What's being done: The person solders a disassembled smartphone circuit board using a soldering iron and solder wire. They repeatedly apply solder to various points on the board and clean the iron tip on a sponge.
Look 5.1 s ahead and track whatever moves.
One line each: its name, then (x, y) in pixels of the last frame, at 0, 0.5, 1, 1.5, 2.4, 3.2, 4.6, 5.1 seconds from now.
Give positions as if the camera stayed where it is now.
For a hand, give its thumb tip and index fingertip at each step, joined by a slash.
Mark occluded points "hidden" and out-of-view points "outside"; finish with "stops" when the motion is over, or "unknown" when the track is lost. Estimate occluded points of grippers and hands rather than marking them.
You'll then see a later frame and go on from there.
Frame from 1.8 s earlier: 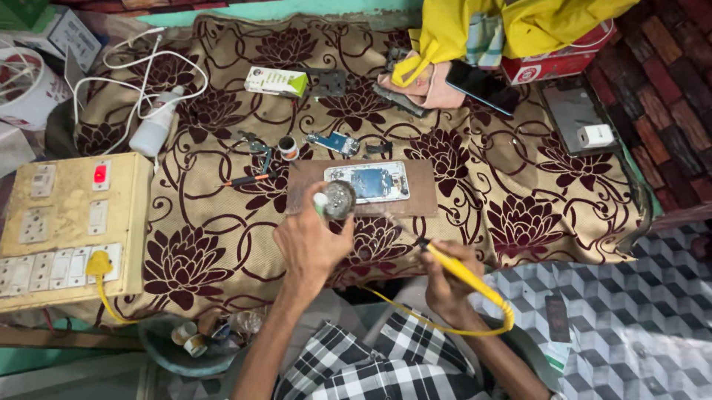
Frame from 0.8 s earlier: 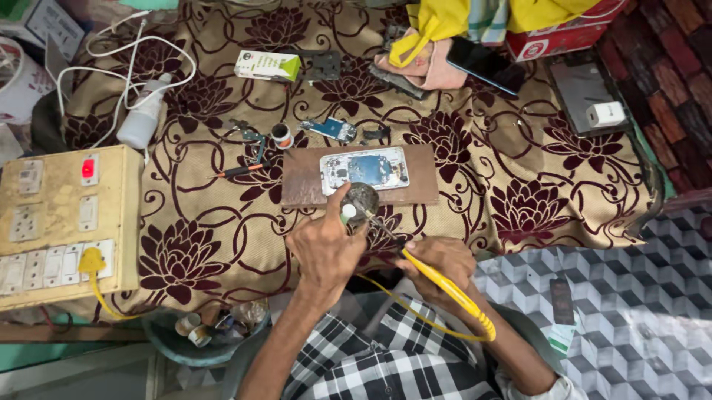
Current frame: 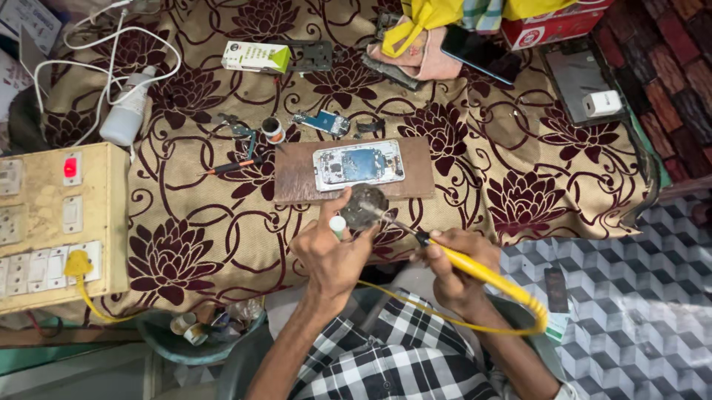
yellow soldering iron: (451, 256) (448, 255) (445, 261) (438, 256) (488, 187) (488, 176) (485, 176) (484, 163)
round metal tin: (365, 207) (349, 210) (339, 210) (337, 209) (301, 186) (288, 171) stops
green screwdriver with white cap: (337, 227) (327, 235) (322, 238) (319, 239) (275, 191) (320, 169) (321, 181) (329, 190)
left hand: (370, 219)/(348, 191) (354, 224)/(336, 205) (342, 220)/(327, 206) (345, 223)/(326, 211) (328, 199)/(285, 194) (327, 169)/(334, 166) (332, 180)/(316, 160) (337, 190)/(330, 165)
right hand: (433, 241)/(440, 239) (436, 241)/(436, 248) (431, 239)/(434, 255) (420, 240)/(429, 249) (486, 186)/(481, 176) (488, 166)/(479, 165) (500, 171)/(479, 168) (493, 155)/(471, 155)

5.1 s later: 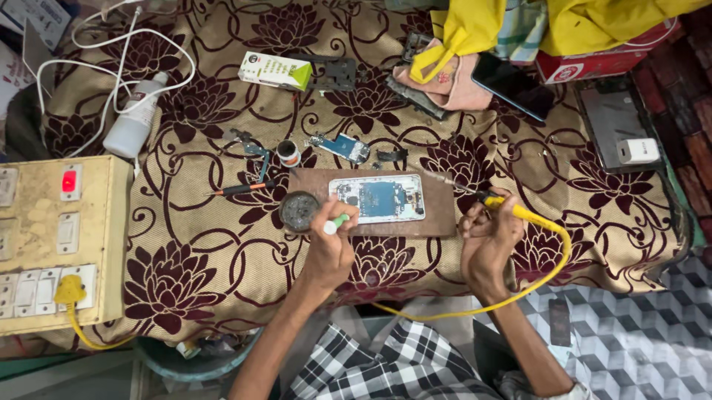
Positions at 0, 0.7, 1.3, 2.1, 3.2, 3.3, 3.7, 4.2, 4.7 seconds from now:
yellow soldering iron: (504, 206) (517, 213) (495, 219) (489, 226) (487, 227) (486, 227) (498, 229) (491, 216) (487, 222)
green screwdriver with white cap: (336, 223) (335, 220) (321, 213) (326, 216) (323, 210) (322, 216) (325, 217) (325, 217) (333, 219)
right hand: (514, 200)/(490, 195) (529, 208)/(509, 203) (494, 210)/(483, 212) (490, 214)/(481, 217) (486, 216)/(478, 221) (490, 216)/(480, 221) (499, 234)/(498, 216) (490, 206)/(484, 205) (490, 215)/(485, 217)

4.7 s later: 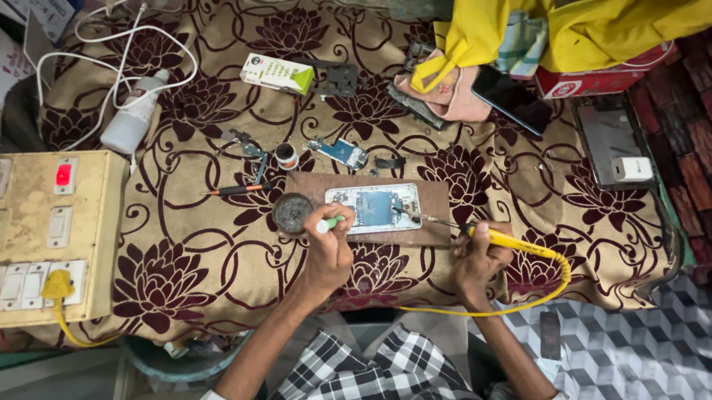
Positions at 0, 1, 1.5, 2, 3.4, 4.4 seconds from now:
green screwdriver with white cap: (330, 223) (319, 215) stops

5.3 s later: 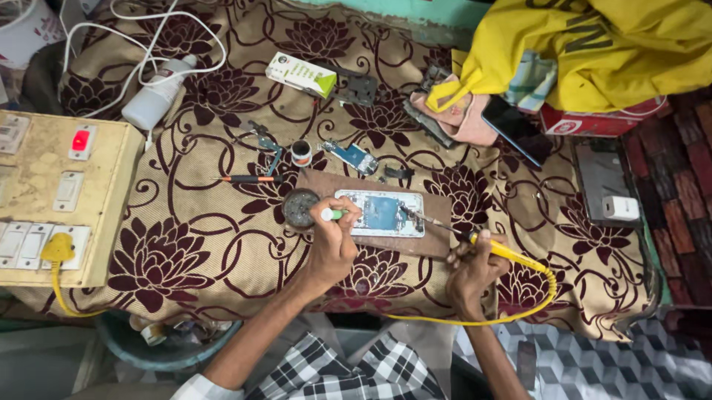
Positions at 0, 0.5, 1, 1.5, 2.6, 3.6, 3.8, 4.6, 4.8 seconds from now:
green screwdriver with white cap: (334, 214) (332, 212) (332, 213) (333, 214) (332, 213) (330, 215) (339, 225) (348, 234) (349, 233)
left hand: (349, 214)/(343, 207) (346, 212)/(342, 206) (347, 212)/(342, 208) (347, 212)/(342, 208) (347, 215)/(339, 209) (346, 216)/(342, 215) (346, 228)/(347, 218) (352, 236)/(359, 231) (353, 232)/(359, 230)

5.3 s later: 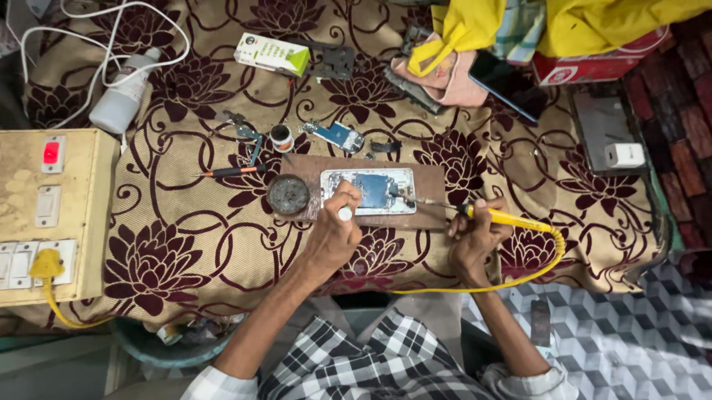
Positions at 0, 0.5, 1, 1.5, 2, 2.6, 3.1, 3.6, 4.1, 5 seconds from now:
green screwdriver with white cap: (345, 212) (340, 208) (335, 208) (346, 192) (354, 188) stops
left hand: (346, 212)/(353, 207) (345, 208)/(346, 205) (343, 205)/(343, 206) (358, 194)/(356, 189) (367, 187)/(364, 183) stops

